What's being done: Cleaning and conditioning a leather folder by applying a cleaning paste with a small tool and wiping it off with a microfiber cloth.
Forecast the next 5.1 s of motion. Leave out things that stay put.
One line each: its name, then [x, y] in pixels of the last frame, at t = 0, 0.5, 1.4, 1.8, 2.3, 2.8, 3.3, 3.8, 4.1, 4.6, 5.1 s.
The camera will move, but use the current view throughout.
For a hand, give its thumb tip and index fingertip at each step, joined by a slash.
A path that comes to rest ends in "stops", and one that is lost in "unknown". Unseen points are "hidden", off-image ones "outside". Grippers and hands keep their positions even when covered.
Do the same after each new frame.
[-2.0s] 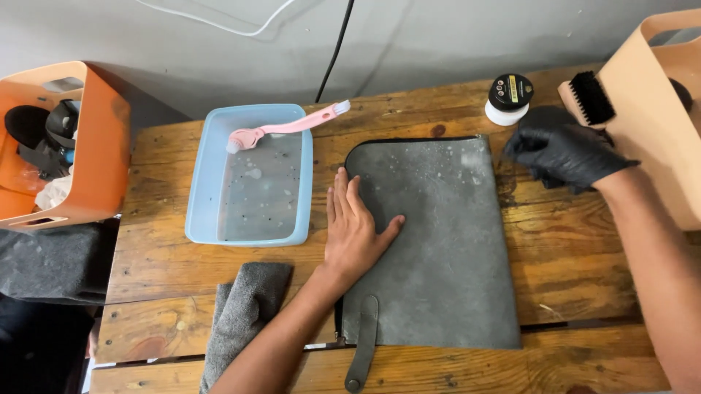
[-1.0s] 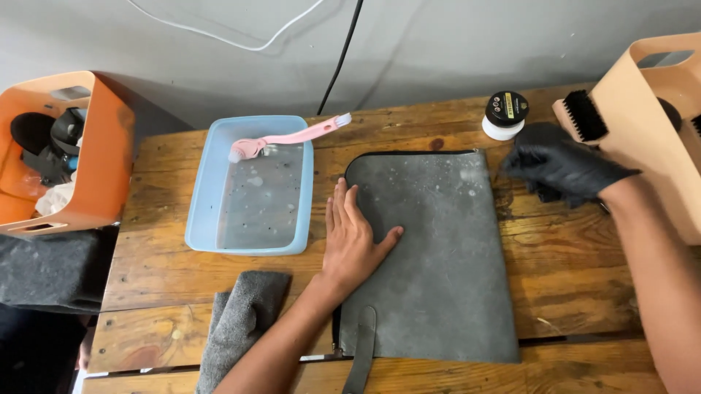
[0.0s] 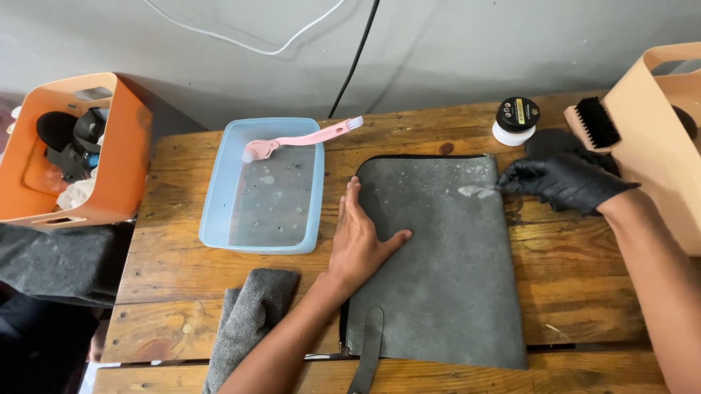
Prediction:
small clear-handled brush with white bristles: [491, 189] [484, 187] [468, 175] [465, 175] [438, 159] [403, 159] [399, 175] [404, 186] [412, 188] [431, 177] [444, 186]
left hand: [409, 235]/[356, 184] [410, 236]/[361, 185] [411, 236]/[363, 186] [410, 234]/[363, 185] [411, 233]/[352, 181] [409, 237]/[355, 193] [412, 240]/[353, 205] stops
right hand: [511, 180]/[524, 190] [500, 180]/[498, 186] [486, 174]/[499, 184] [478, 176]/[496, 183] [449, 163]/[454, 161] [408, 171]/[414, 163] [400, 175]/[407, 166] [406, 180]/[411, 171] [418, 182]/[419, 170] [439, 178]/[441, 163] [453, 185]/[454, 170]

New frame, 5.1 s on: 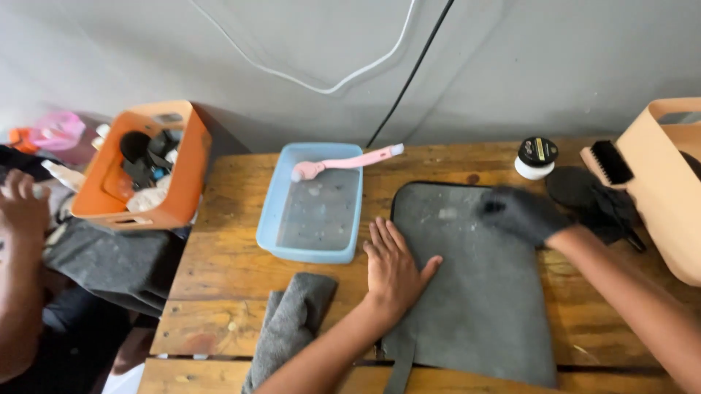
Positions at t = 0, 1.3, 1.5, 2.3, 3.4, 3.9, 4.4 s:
small clear-handled brush with white bristles: [470, 211] [590, 202] [604, 198] [549, 202] [524, 248] [524, 233] [539, 239]
gray microfiber cloth: [290, 325] [309, 316] [449, 283] [521, 220] [472, 217] [394, 209] [456, 229]
left hand: [442, 262]/[387, 224] [327, 324]/[295, 298] [463, 294]/[440, 255] [565, 203]/[531, 182] [503, 205]/[495, 181] [427, 183]/[421, 180] [487, 216]/[480, 201]
right hand: [479, 210]/[479, 197] [545, 203]/[543, 211] [570, 192]/[551, 197] [550, 198]/[539, 204] [497, 235]/[503, 237] [497, 229]/[500, 253] [496, 247]/[501, 243]

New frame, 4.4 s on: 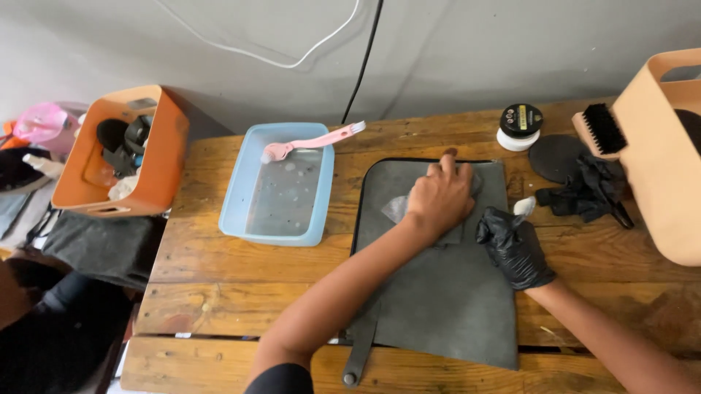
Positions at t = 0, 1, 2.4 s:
small clear-handled brush with white bristles: [519, 218] [505, 213] hidden
gray microfiber cloth: [432, 210] [305, 268] [284, 294]
left hand: [464, 195]/[455, 180] [353, 253]/[348, 248] [369, 234]/[353, 233]
right hand: [474, 227]/[480, 222] [468, 218]/[470, 221] [299, 154]/[302, 149]

